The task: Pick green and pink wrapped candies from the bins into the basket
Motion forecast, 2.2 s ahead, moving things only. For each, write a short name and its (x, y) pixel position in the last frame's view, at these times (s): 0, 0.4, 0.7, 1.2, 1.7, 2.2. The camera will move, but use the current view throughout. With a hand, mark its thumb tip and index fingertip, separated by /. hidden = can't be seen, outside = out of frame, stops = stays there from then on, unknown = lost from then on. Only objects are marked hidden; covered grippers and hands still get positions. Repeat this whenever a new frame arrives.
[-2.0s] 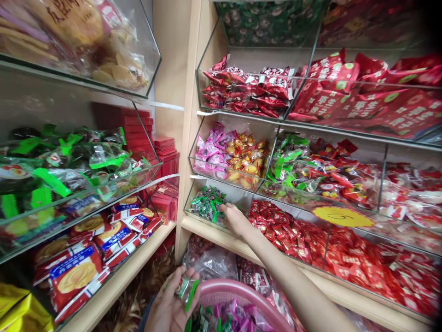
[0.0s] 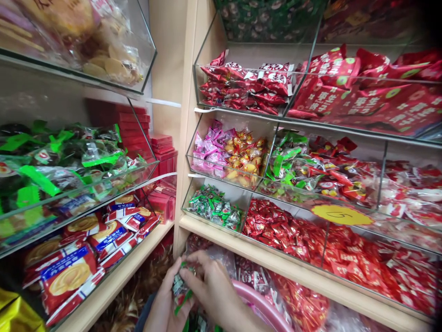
green-edged wrapped candy: (181, 295) (176, 293) (173, 294) (184, 294) (179, 296) (193, 296)
green-edged wrapped candy: (184, 277) (177, 278) (175, 279) (184, 280) (177, 278) (190, 277)
green-edged wrapped candy: hidden hidden hidden (210, 237) (204, 257) (211, 260)
left hand: (183, 262)/(185, 257) (178, 265)/(179, 260) (176, 264)/(177, 259) (191, 264)/(189, 257) (192, 265)/(187, 254) (196, 261)/(194, 258)
right hand: (184, 265)/(185, 261) (231, 212)/(229, 211) (230, 213)/(228, 212) (215, 233)/(213, 233) (212, 254)/(216, 257) (221, 259)/(220, 272)

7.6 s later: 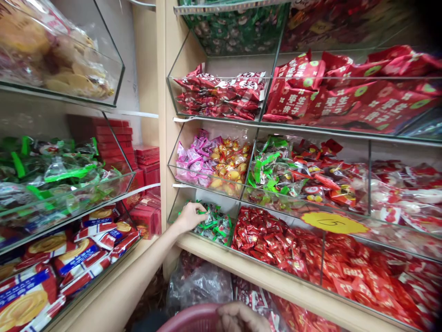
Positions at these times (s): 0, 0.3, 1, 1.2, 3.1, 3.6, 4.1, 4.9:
green-edged wrapped candy: hidden (220, 237) (241, 293) (246, 294) hidden hidden hidden hidden
green-edged wrapped candy: hidden hidden hidden hidden hidden hidden (212, 287) (205, 307)
green-edged wrapped candy: hidden hidden hidden hidden hidden hidden (230, 278) (234, 295)
left hand: (207, 215)/(205, 215) (218, 239)/(214, 238) (233, 294)/(229, 311) (220, 282)/(220, 282) (220, 207)/(223, 206) (214, 200)/(215, 202) (220, 270)/(232, 271) (212, 279)/(220, 287)

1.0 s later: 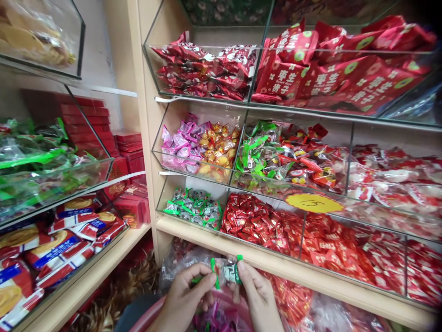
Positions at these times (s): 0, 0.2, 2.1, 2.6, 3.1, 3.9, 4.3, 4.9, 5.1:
green-edged wrapped candy: hidden hidden hidden hidden (198, 268) (192, 287) hidden hidden hidden
green-edged wrapped candy: hidden hidden hidden hidden (216, 259) (220, 273) (205, 282) (63, 135) hidden
left hand: (219, 273)/(216, 288) (207, 263)/(208, 263) (209, 194)/(212, 194) (203, 188)/(204, 190) (206, 253)/(218, 253) (199, 262)/(207, 268) (219, 280)/(216, 267) (66, 138)/(47, 118) (90, 142)/(66, 117)
right hand: (236, 264)/(227, 273) (240, 264)/(234, 280) unknown

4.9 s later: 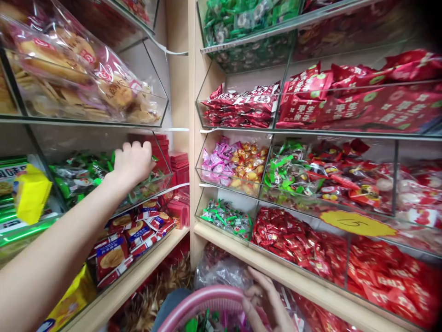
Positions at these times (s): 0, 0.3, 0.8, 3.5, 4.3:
green-edged wrapped candy: (153, 160) hidden hidden (160, 166) (160, 166)
bunch of green wrapped candies: hidden hidden hidden (237, 223) (232, 277)
left hand: (154, 161)/(146, 150) (164, 163)/(153, 148) (175, 169)/(163, 149) (230, 219)/(232, 212) (222, 253)/(222, 258)
right hand: (248, 298)/(251, 272) (251, 299)/(253, 274) (248, 296)/(249, 272) (250, 286)/(256, 266) (243, 295)/(249, 271)

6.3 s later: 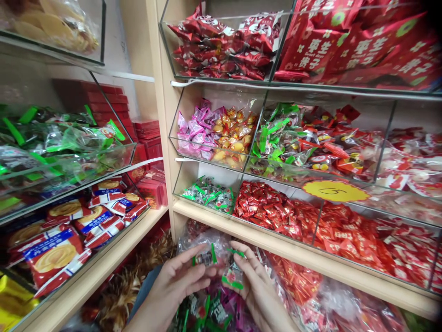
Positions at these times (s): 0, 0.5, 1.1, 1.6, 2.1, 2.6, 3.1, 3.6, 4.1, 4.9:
bunch of green wrapped candies: (221, 265) (220, 277) (221, 274) (219, 272) (228, 271) (229, 268) (220, 272) (224, 273) hidden hidden
left hand: (205, 264)/(208, 246) (213, 257)/(214, 263) (219, 250)/(219, 265) (215, 267)/(218, 263) (195, 275)/(199, 258) (201, 285)/(217, 279) (201, 275)/(215, 263) (190, 276)/(200, 266) (187, 207)/(190, 203) (200, 205)/(208, 210)
right hand: (238, 254)/(233, 244) (215, 282)/(217, 267) (224, 272)/(223, 272) (232, 263)/(227, 263) (228, 275)/(230, 243) (224, 275)/(230, 256) (220, 280)/(220, 258) (226, 282)/(217, 263) (215, 289)/(208, 270) (229, 266)/(228, 250)

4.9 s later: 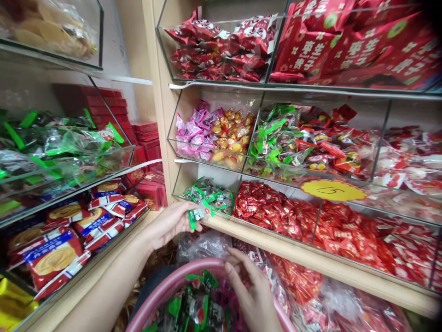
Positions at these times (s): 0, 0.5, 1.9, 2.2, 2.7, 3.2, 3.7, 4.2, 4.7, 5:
green-edged wrapped candy: (200, 214) (222, 271) (232, 264) (235, 262) (242, 253) (243, 254) (235, 271) (240, 266) (243, 272) (250, 279)
green-edged wrapped candy: hidden hidden hidden (205, 190) (227, 230) (225, 238) (239, 256) (239, 253) (241, 256) (248, 260)
green-edged wrapped candy: hidden hidden hidden hidden hidden hidden hidden hidden (213, 219) (221, 238)
left hand: (199, 206)/(206, 211) (229, 250)/(223, 259) (198, 186)/(194, 182) (209, 180)/(208, 186) (232, 216)/(227, 228) (228, 222)/(226, 232) (242, 243)/(241, 249) (189, 192)/(191, 189) (207, 220)/(202, 216) (218, 246)/(217, 234)
right hand: (227, 267)/(227, 251) (231, 259)/(223, 252) (227, 268)/(223, 263) (230, 267)/(232, 263) (253, 239)/(238, 241) (260, 238)/(240, 235) (236, 259)/(233, 247) (242, 251)/(236, 247) (245, 260)/(238, 239) (253, 265)/(244, 245)

